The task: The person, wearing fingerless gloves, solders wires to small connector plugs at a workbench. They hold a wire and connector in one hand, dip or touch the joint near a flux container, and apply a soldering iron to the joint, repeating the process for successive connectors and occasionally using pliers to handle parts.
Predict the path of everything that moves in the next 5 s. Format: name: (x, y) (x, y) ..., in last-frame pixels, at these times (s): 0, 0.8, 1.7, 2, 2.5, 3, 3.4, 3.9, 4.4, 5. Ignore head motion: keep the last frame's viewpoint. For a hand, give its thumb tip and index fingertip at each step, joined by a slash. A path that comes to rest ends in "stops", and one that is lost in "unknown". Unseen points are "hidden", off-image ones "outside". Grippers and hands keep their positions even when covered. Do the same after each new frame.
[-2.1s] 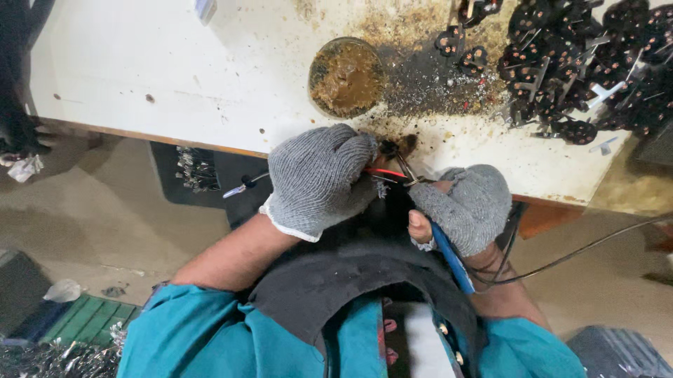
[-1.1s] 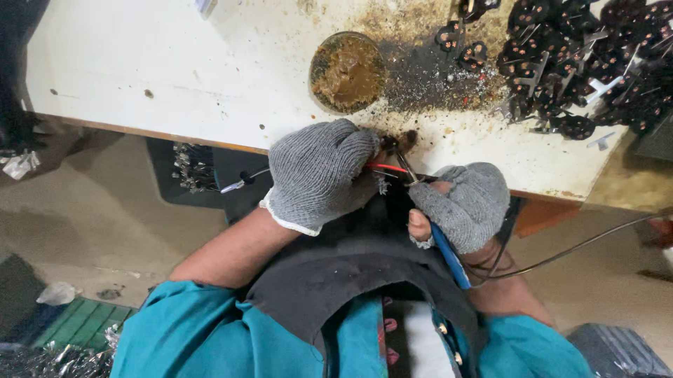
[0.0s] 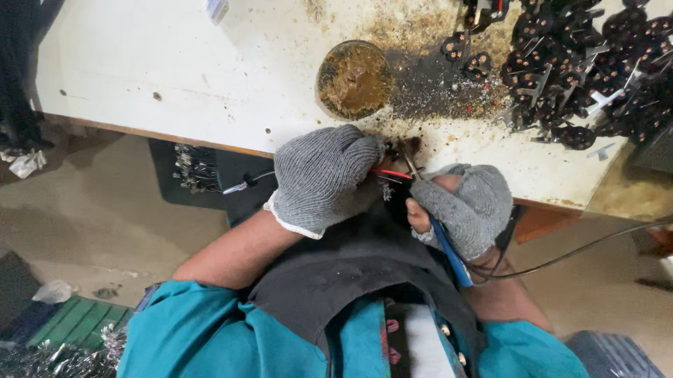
blue-handled soldering iron: (433, 218) (479, 191) (466, 184) (473, 191) (473, 191) (476, 188) (478, 192) (472, 190) (469, 203) (505, 186)
black cable with red and green wires: (357, 169) (356, 170) (360, 174) (361, 186) (363, 187) (364, 187) (363, 190) (363, 188) (357, 195) (285, 117)
black round connector plug: (393, 148) (394, 149) (397, 153) (398, 151) (398, 151) (397, 153) (398, 157) (396, 147) (383, 149) (293, 61)
left hand: (379, 176)/(378, 148) (379, 176)/(378, 151) (387, 184)/(382, 147) (387, 199)/(380, 181) (375, 205)/(377, 180) (376, 202)/(377, 180) (375, 202)/(374, 184) (376, 202)/(378, 178) (384, 204)/(374, 192) (315, 115)/(301, 120)
right hand: (403, 206)/(415, 196) (439, 199)/(461, 169) (395, 172)/(431, 166) (408, 190)/(420, 182) (406, 195)/(416, 190) (411, 197)/(420, 187) (417, 181)/(414, 179) (407, 194)/(411, 188) (404, 204)/(413, 196) (438, 160)/(452, 163)

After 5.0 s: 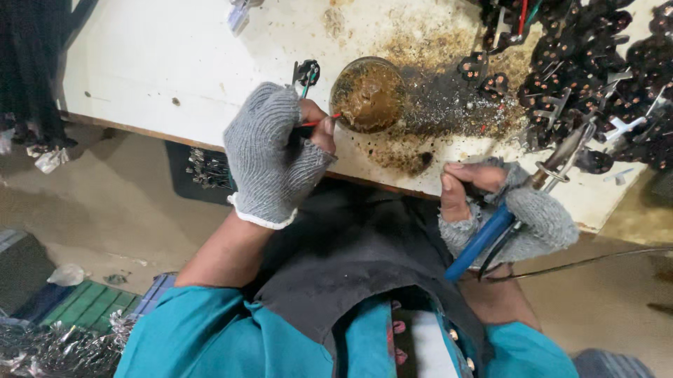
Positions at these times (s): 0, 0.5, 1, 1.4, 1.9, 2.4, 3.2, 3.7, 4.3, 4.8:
blue-handled soldering iron: (515, 205) (483, 224) (451, 193) (447, 189) (450, 222) (433, 241) (419, 233) (419, 236) (427, 236) (500, 209)
black cable with red and green wires: (298, 126) (365, 211) (361, 183) stops
black round connector plug: (308, 72) (406, 193) (392, 164) stops
left hand: (327, 125)/(313, 130) (395, 236)/(381, 225) (377, 193)/(373, 164) (381, 179)/(378, 163) (384, 176)/(385, 165) (384, 185)/(384, 170) stops
right hand: (448, 175)/(463, 178) (409, 197)/(422, 178) (407, 175)/(421, 169) (412, 176)/(420, 164) (398, 224)/(422, 187) (409, 229)/(419, 220) (402, 212)/(410, 228) (404, 216)/(414, 221) (404, 227)/(410, 217) (445, 201)/(464, 163)

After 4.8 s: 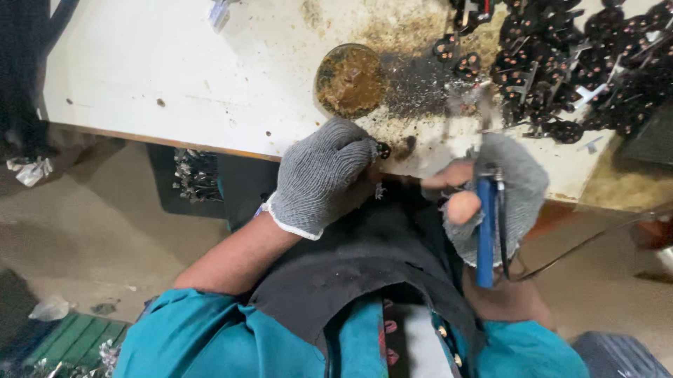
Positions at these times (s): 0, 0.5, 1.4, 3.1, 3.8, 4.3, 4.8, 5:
blue-handled soldering iron: (486, 184) (495, 155) (454, 162) (460, 168) (467, 175) (489, 191) (475, 196) (479, 193)
black cable with red and green wires: (352, 173) (355, 172) (353, 172) outside outside outside hidden hidden
black round connector plug: (468, 65) (436, 129) (431, 128) (424, 133) (423, 137) stops
black cable with red and green wires: hidden hidden hidden hidden (33, 36) (356, 207) (360, 197) (360, 196)
left hand: (373, 173)/(371, 156) (374, 172)/(373, 155) (375, 170)/(371, 155) (386, 65)/(359, 17) (32, 72)/(12, 59) (357, 224)/(359, 195) (375, 205)/(375, 196) (380, 205)/(382, 192)
right hand: (433, 182)/(447, 143) (456, 112)/(459, 110) (424, 150)/(430, 143) (447, 139)/(445, 121) (428, 153)/(430, 131) (409, 202)/(410, 182) (410, 194)/(411, 185) (417, 195)/(426, 182)

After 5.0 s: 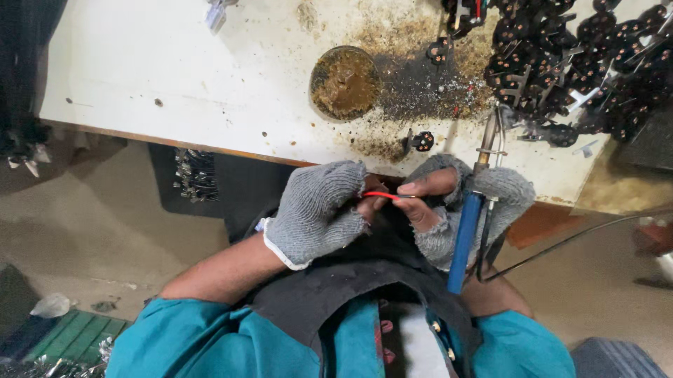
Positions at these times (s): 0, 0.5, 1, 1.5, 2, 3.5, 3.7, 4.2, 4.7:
blue-handled soldering iron: (474, 195) (472, 190) (499, 178) (467, 173) (472, 193) (421, 230) (421, 229) (434, 229) (420, 229)
black round connector plug: (422, 142) (422, 142) (422, 142) (418, 148) (388, 155) stops
black cable with red and green wires: (355, 197) (356, 194) (277, 139) (286, 126) (341, 181) (352, 176) stops
left hand: (375, 206)/(377, 193) (378, 203)/(363, 190) (304, 124)/(285, 135) (316, 118)/(298, 119) (369, 192)/(360, 175) (376, 184)/(372, 156) (374, 188)/(373, 153) (377, 181)/(375, 152) (376, 181)/(376, 150)
right hand: (413, 197)/(422, 184) (403, 198)/(393, 189) (429, 163)/(464, 165) (419, 162)/(425, 140) (421, 189)/(436, 161) (403, 216)/(415, 224) (404, 217)/(417, 220) (407, 224)/(418, 208) (403, 223)/(408, 216)

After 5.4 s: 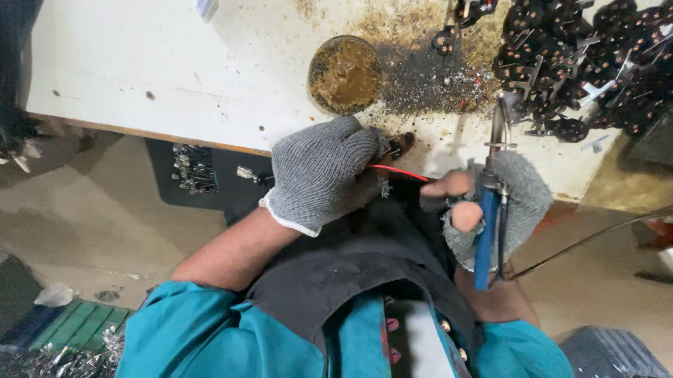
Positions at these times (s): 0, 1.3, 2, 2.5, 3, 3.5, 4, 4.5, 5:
blue-handled soldering iron: (490, 189) (498, 171) (483, 185) (478, 187) (479, 186) (477, 181) (469, 197) (473, 213) (482, 175)
black round connector plug: (393, 148) (397, 172) (384, 131) (398, 141) (398, 143) (397, 144) (396, 143) (391, 145) (279, 66)
black cable with red and green wires: (355, 168) (362, 182) (359, 179) (360, 181) (360, 185) (361, 186) (361, 184) (357, 185) (261, 117)
left hand: (377, 172)/(380, 144) (372, 195)/(379, 174) (371, 188)/(370, 182) (371, 194)/(384, 175) (382, 193)/(371, 190) (389, 198)/(385, 173) (389, 190)/(377, 180) (385, 189)/(373, 185) (297, 106)/(281, 111)
right hand: (439, 183)/(448, 176) (420, 174)/(431, 168) (418, 187)/(463, 172) (405, 193)/(417, 183) (400, 191)/(413, 177) (407, 188)/(419, 181) (404, 198)/(414, 189) (416, 214)/(425, 191) (446, 191)/(446, 162)

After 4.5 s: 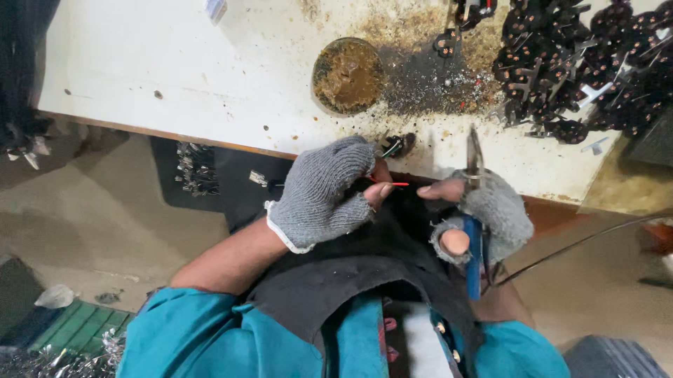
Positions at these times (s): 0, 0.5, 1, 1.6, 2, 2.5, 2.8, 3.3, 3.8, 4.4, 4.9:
blue-handled soldering iron: (474, 213) (483, 175) (482, 176) (474, 197) (446, 174) (444, 172) (445, 171) (444, 170) (443, 220) (425, 223) (429, 223)
black round connector plug: (393, 146) (284, 68) (293, 61) (401, 174) (388, 148) (390, 147) stops
black cable with red and green wires: (360, 185) (266, 117) (280, 117) (360, 194) (350, 168) (358, 170) stops
left hand: (387, 189)/(375, 185) (301, 107)/(286, 111) (319, 105)/(301, 106) (384, 214)/(373, 205) (368, 174)/(364, 150) (374, 164)/(372, 149) (380, 158)/(376, 146) (380, 158)/(378, 146) (382, 162)/(378, 149) (383, 161)/(379, 148) (382, 167)/(381, 145)
right hand: (417, 214)/(426, 192) (448, 191)/(447, 163) (434, 176)/(453, 154) (403, 182)/(418, 163) (411, 150)/(435, 127) (395, 166)/(410, 146) (401, 161)/(417, 153) (395, 164)/(406, 154) (414, 241)/(426, 201) (410, 204)/(422, 218) (408, 217)/(415, 206)

